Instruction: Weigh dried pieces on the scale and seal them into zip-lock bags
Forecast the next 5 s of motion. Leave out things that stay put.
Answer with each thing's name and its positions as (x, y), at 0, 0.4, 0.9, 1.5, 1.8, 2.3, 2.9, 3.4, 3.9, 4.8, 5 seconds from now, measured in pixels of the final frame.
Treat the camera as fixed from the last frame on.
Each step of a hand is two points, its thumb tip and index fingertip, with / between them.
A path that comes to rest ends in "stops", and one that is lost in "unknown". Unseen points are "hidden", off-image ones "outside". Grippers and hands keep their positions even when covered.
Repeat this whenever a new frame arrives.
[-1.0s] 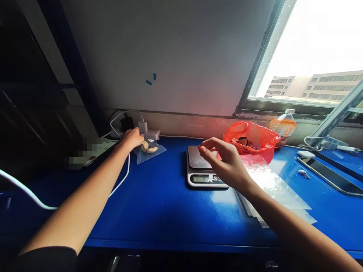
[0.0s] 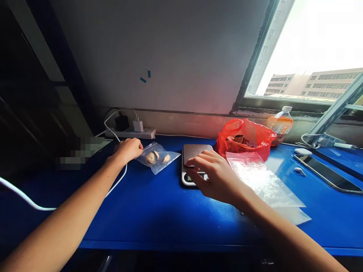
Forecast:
clear zip-lock bag: (157, 158) (157, 157) (166, 164) (174, 208) (179, 206) (168, 213) (194, 187) (252, 76) (292, 113) (266, 107) (283, 94)
large round dried piece: (152, 157) (150, 156) (156, 172) (157, 200) (164, 204) (148, 206) (180, 208) (249, 111) (311, 121) hidden hidden
red plastic bag: (245, 140) (245, 140) (245, 140) (245, 140) (245, 140) (245, 140) (245, 140) (245, 140) (249, 126) (245, 129) (245, 129)
left hand: (140, 152)/(142, 151) (140, 154)/(143, 154) (160, 136)/(164, 139) (186, 164)/(192, 167) (187, 168)/(191, 175) (190, 165)/(190, 169) (181, 147)/(176, 150) (243, 41)/(239, 41) (231, 126)/(230, 121) (221, 123)/(221, 116) (226, 130)/(223, 124)
right hand: (190, 172)/(188, 172) (187, 175)/(186, 175) (197, 157)/(195, 147) (190, 168)/(193, 157) (202, 167)/(203, 164) (193, 190)/(195, 189) (212, 148)/(212, 152) (263, 121)/(248, 128) (316, 105)/(321, 99) (285, 80)/(282, 84) (330, 69)/(314, 73)

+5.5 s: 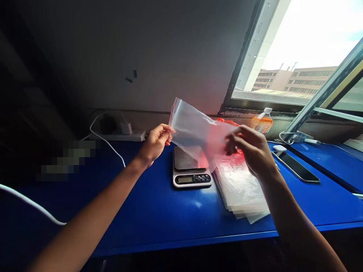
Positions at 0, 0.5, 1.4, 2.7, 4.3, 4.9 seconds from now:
clear zip-lock bag: (200, 134) (177, 191) (188, 205) (260, 180) (247, 186) (247, 186)
left hand: (175, 130)/(175, 134) (170, 151)/(172, 145) (181, 163)/(178, 159) (223, 146)/(225, 147) (183, 160)/(188, 154) (197, 181)/(199, 173)
right hand: (230, 135)/(229, 139) (192, 160)/(191, 151) (186, 166)/(179, 150) (261, 160)/(259, 155) (234, 140)/(231, 141) (233, 141)/(232, 138)

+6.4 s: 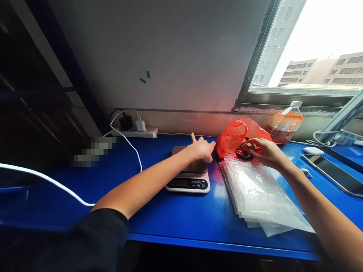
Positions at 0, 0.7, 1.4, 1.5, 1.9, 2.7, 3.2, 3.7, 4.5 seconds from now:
large round dried piece: hidden (258, 136) (198, 168) (193, 159) (203, 166) (189, 154) (177, 162) (181, 161) (180, 159)
left hand: (211, 161)/(214, 148) (160, 148)/(161, 144) (165, 150)/(165, 145) (164, 149)/(164, 145) (166, 158)/(168, 156) (165, 161)/(167, 156) (165, 154)/(167, 151) (179, 160)/(184, 155) (167, 152)/(168, 147)
right hand: (246, 149)/(245, 147) (252, 140)/(253, 135) (192, 167)/(194, 158) (185, 164)/(187, 154) (199, 169)/(195, 158) (189, 160)/(185, 145) (210, 160)/(202, 145) (257, 138)/(255, 135) (272, 146)/(264, 141)

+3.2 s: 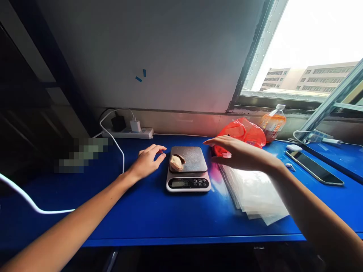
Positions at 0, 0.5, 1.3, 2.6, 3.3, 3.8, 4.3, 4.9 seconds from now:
dark dried piece: hidden hidden (264, 142) (256, 145) hidden hidden hidden hidden
left hand: (165, 154)/(166, 151) (181, 160)/(185, 154) (167, 153)/(168, 148) (169, 155)/(169, 151) (169, 155)/(170, 153) (168, 156)/(170, 153) (170, 156)/(171, 155) (171, 157)/(172, 157)
right hand: (212, 159)/(204, 144) (251, 137)/(248, 134) (264, 144)/(257, 140) (264, 147)/(250, 144) unknown

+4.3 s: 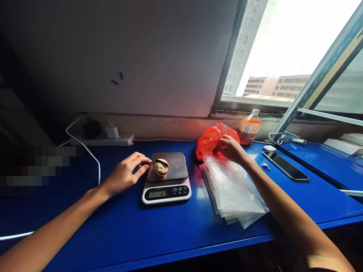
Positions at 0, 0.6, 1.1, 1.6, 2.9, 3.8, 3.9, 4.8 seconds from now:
left hand: (148, 166)/(151, 164) (149, 167)/(152, 166) (150, 167)/(152, 166) (150, 167)/(152, 166) (144, 163)/(144, 156) (139, 159)/(138, 152) (137, 158)/(136, 152) (136, 156)/(136, 151)
right hand: (216, 146)/(216, 149) (215, 147)/(214, 148) (216, 148)/(213, 148) (216, 149)/(212, 147) (181, 154)/(176, 153) (251, 139)/(248, 135) (251, 139)/(248, 136) (229, 154)/(219, 149)

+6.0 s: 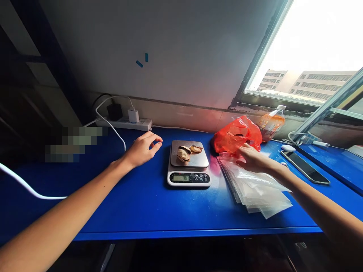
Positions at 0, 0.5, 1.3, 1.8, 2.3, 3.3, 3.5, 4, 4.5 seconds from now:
clear zip-lock bag: (254, 181) (253, 177) (156, 159) (156, 143) (160, 145) (157, 151) (155, 151) (151, 147) (159, 148)
left hand: (162, 144)/(162, 144) (161, 143)/(162, 144) (132, 129)/(138, 130) (173, 151)/(170, 165) (173, 155)/(170, 166) (171, 160)/(165, 170) (169, 162)/(164, 172) (171, 161)/(163, 175) (172, 164)/(170, 175)
right hand: (238, 162)/(236, 159) (243, 153)/(239, 154) (177, 149)/(180, 142) (176, 157)/(184, 145) (175, 159)/(181, 145) (166, 168)/(171, 151) (171, 167)/(171, 152) (174, 164)/(170, 164) (169, 158)/(179, 162)

